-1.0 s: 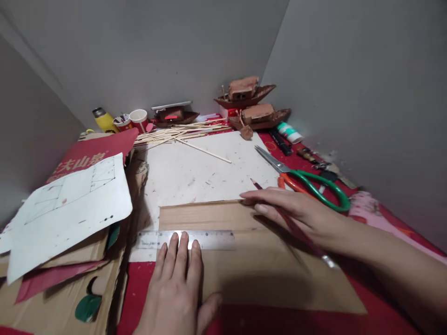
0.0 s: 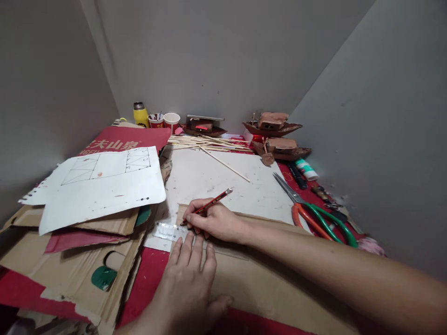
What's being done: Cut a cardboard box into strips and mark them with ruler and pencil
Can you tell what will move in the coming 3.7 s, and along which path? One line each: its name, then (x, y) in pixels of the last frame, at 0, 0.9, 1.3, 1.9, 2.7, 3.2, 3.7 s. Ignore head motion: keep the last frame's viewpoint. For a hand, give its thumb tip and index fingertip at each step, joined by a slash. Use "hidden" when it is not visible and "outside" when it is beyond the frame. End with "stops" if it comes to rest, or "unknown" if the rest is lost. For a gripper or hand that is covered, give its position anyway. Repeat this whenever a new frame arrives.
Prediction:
brown cardboard sheet: (262, 270) (262, 270) (262, 270) (262, 270) (250, 259) (303, 272) (303, 204)
clear plastic ruler: (201, 242) (201, 241) (200, 240) (199, 238) (197, 261) (199, 269) (179, 213)
red pencil: (207, 205) (200, 201) (218, 200) (263, 208) (282, 229) outside outside
left hand: (232, 297)/(211, 246) (227, 293)/(212, 246) (219, 290)/(212, 243) (224, 292)/(212, 244) (212, 307)/(212, 269) (189, 263)/(186, 241) (185, 213)/(169, 189)
right hand: (187, 220)/(186, 222) (185, 218)/(185, 221) (208, 223)/(209, 226) (245, 231)/(246, 235) (264, 232)/(256, 210) (367, 245)/(367, 240) (439, 227)/(400, 227)

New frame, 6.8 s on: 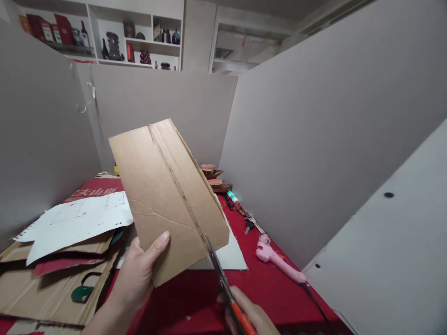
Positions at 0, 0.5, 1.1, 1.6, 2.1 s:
brown cardboard sheet: (168, 197) (182, 197) (177, 204) stops
left hand: (170, 232)/(164, 216) (189, 267)/(190, 242) (198, 249)/(188, 235) (198, 253)/(194, 247) (199, 251)/(198, 254)

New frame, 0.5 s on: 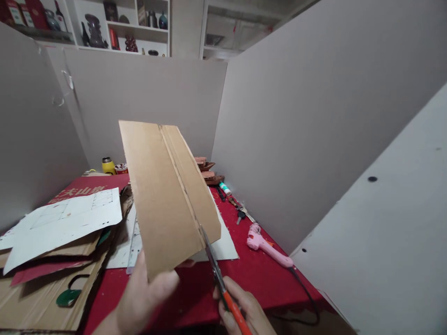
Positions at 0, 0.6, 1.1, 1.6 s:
left hand: (175, 266)/(178, 239) (186, 246)/(176, 232) (187, 249)/(183, 243) (187, 248)/(187, 251)

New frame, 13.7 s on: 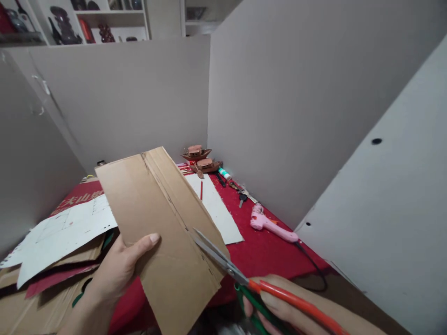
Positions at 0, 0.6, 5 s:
brown cardboard sheet: (166, 233) (167, 231) (190, 243)
left hand: (161, 233)/(153, 214) (166, 240)/(161, 226) (165, 242)/(166, 217)

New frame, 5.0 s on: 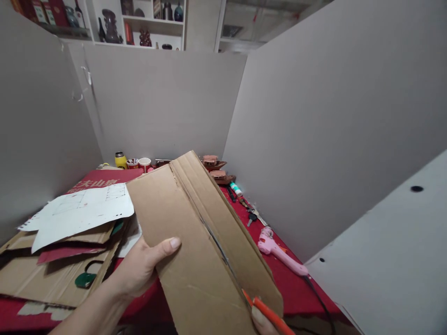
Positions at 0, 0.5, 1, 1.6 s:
brown cardboard sheet: (203, 247) (177, 226) (174, 233) (177, 243)
left hand: (180, 240)/(180, 216) (154, 209)/(152, 195) (166, 219)/(157, 200) (169, 225)/(159, 210)

